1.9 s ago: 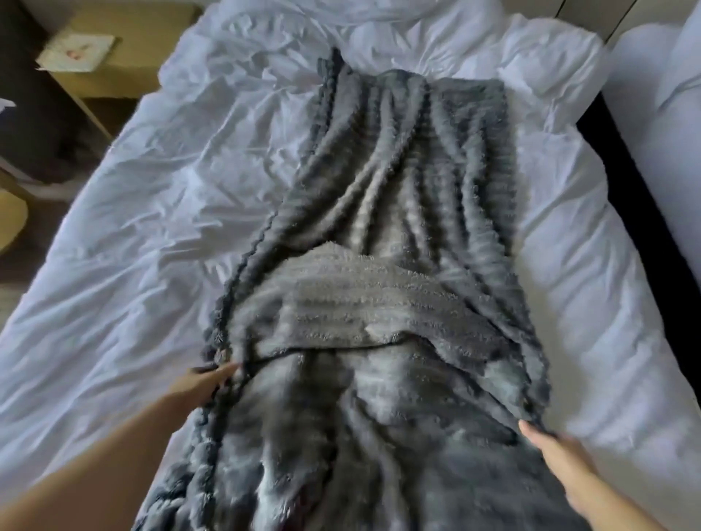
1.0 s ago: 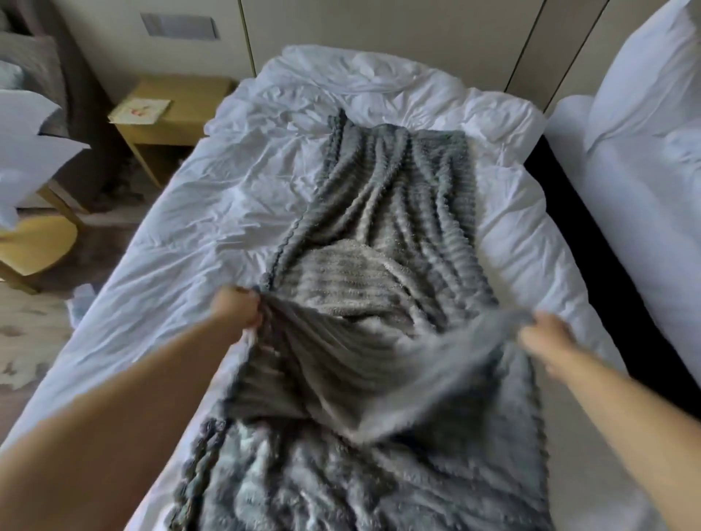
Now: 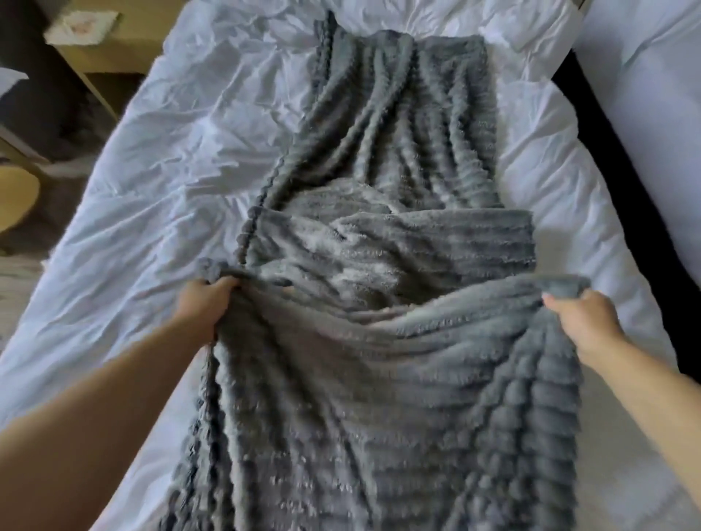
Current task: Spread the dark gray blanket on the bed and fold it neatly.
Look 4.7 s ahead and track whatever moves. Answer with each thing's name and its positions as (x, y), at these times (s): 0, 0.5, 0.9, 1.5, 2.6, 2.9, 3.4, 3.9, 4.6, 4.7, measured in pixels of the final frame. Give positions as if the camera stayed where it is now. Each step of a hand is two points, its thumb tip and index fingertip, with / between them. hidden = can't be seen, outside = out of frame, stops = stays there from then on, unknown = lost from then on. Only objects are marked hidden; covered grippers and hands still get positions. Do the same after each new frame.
dark gray ribbed blanket: (389, 301) (381, 294) (378, 294) (376, 303) outside outside hidden outside hidden hidden
left hand: (240, 275)/(233, 289) (264, 382)/(220, 390) (252, 449)/(223, 467) (221, 518)/(202, 524) outside outside unknown
right hand: (539, 291)/(551, 296) (511, 417)/(540, 432) (529, 459)/(539, 472) (506, 514)/(512, 499) outside outside unknown

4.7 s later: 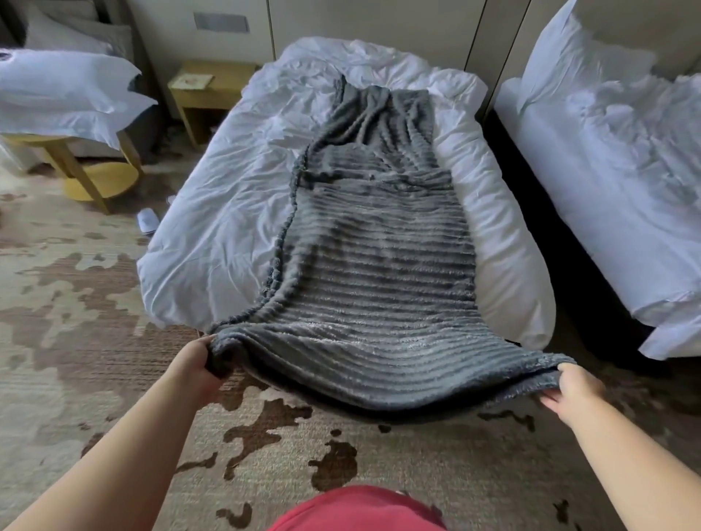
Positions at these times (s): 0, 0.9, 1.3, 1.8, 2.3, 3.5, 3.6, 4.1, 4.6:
dark gray ribbed blanket: (380, 250) (383, 186) (382, 195) (382, 206) (376, 220) (375, 195) (377, 189) (370, 241) (379, 223)
left hand: (227, 332)/(240, 330) (278, 191)/(275, 207) (311, 221)/(304, 215) (328, 212)/(328, 203) (314, 289)/(311, 292) (258, 201)/(276, 200) (246, 192)/(265, 188) (230, 293)/(253, 287) (254, 227)/(262, 232)
right hand: (553, 369)/(560, 371) (490, 217)/(484, 219) (460, 235)/(464, 228) (459, 226)/(458, 226) (438, 311)/(434, 309) (487, 224)/(485, 217) (494, 195)/(503, 197) (490, 337)/(487, 335) (500, 270)/(508, 273)

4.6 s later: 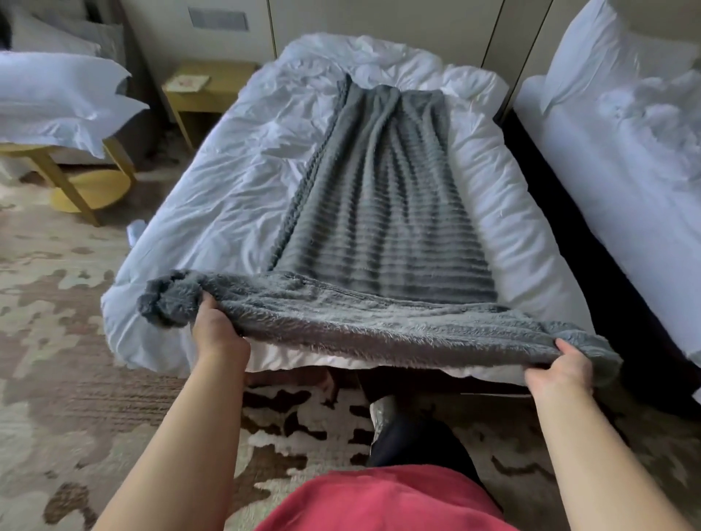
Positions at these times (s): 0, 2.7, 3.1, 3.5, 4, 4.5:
dark gray ribbed blanket: (383, 257) (393, 168) (396, 186) (398, 174) (380, 262) (382, 242)
left hand: (212, 282)/(228, 284) (295, 157)/(290, 168) (297, 178)/(290, 181) (275, 177)/(273, 186) (249, 287)/(239, 304) (251, 252)/(243, 268)

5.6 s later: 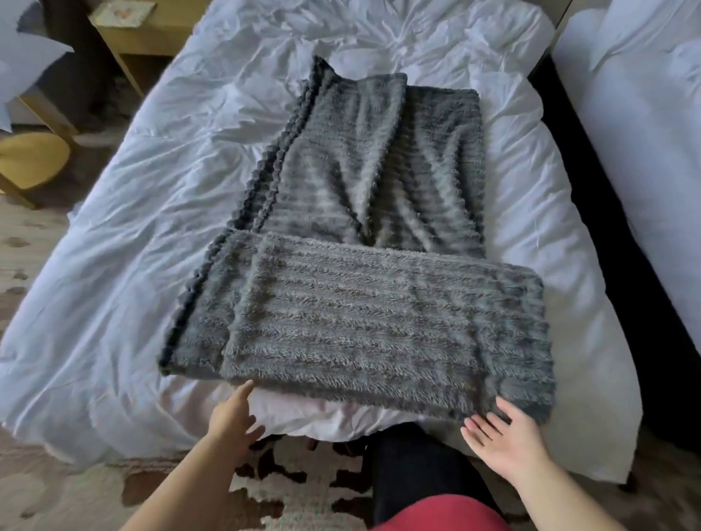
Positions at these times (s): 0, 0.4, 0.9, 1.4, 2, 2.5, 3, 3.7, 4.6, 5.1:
dark gray ribbed blanket: (367, 257) (370, 257) (372, 228) outside (407, 303) (387, 447) (397, 333) (394, 248) (366, 231) (378, 241)
left hand: (256, 381)/(248, 392) (240, 342)/(246, 359) (236, 275)/(245, 271) outside (182, 339)/(171, 339) (163, 492)/(153, 487) (238, 283)/(229, 285) (317, 209)/(314, 205) (292, 175)/(279, 181) (283, 168)/(278, 161)
right hand: (493, 399)/(482, 413) (490, 382)/(475, 402) (519, 304)/(506, 293) outside (657, 372)/(620, 353) outside (611, 353)/(591, 363) (487, 238)/(482, 240) (413, 188)/(414, 191) (499, 183)/(512, 206)

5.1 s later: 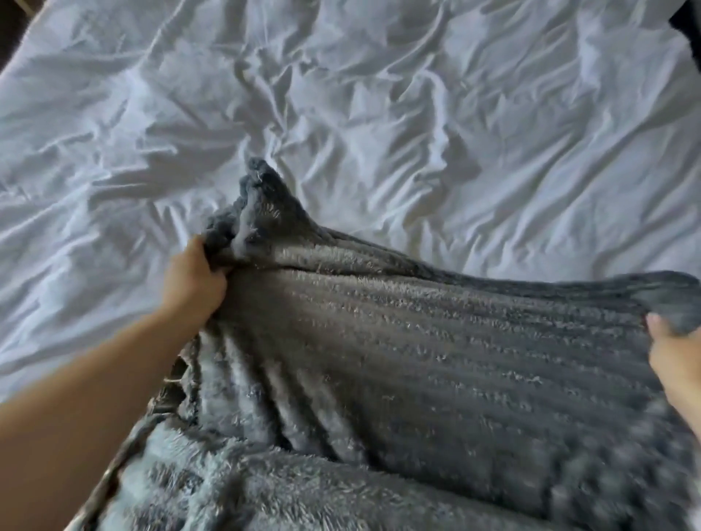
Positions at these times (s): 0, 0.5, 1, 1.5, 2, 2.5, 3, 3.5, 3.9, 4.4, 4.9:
dark gray ribbed blanket: (394, 400) (392, 437) (402, 481) outside outside (408, 494) (408, 529) outside outside (384, 428) (384, 428)
left hand: (219, 267)/(210, 251) (436, 430)/(420, 430) outside outside outside outside outside outside unknown
right hand: (639, 304)/(651, 340) (642, 456)/(639, 457) outside outside outside outside outside outside unknown

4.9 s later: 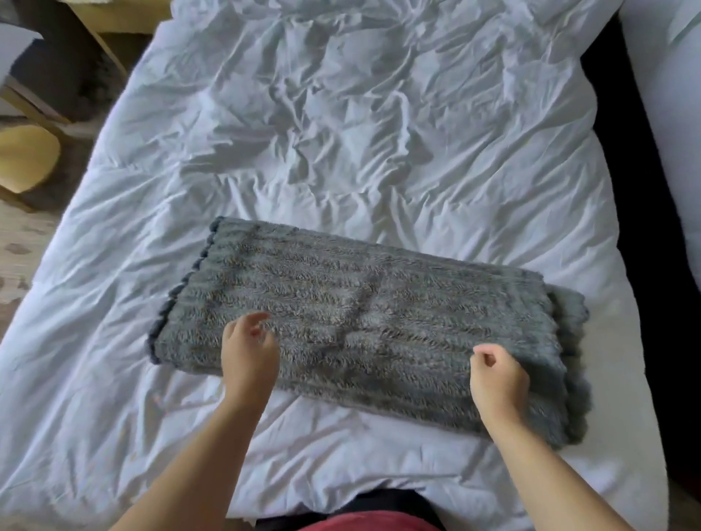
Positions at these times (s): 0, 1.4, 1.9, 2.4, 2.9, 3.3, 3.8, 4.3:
left hand: (264, 331)/(267, 313) (321, 279)/(308, 261) (250, 279)/(251, 255) (262, 278)/(263, 265) (263, 279)/(263, 264) (264, 280)/(262, 261) (242, 315)/(237, 291) (253, 329)/(247, 305)
right hand: (481, 354)/(473, 350) (359, 291)/(376, 272) (277, 265)/(282, 239) (286, 270)/(293, 249) (286, 268)/(294, 248) (288, 270)/(295, 247) (287, 313)/(300, 289) (300, 331)/(314, 304)

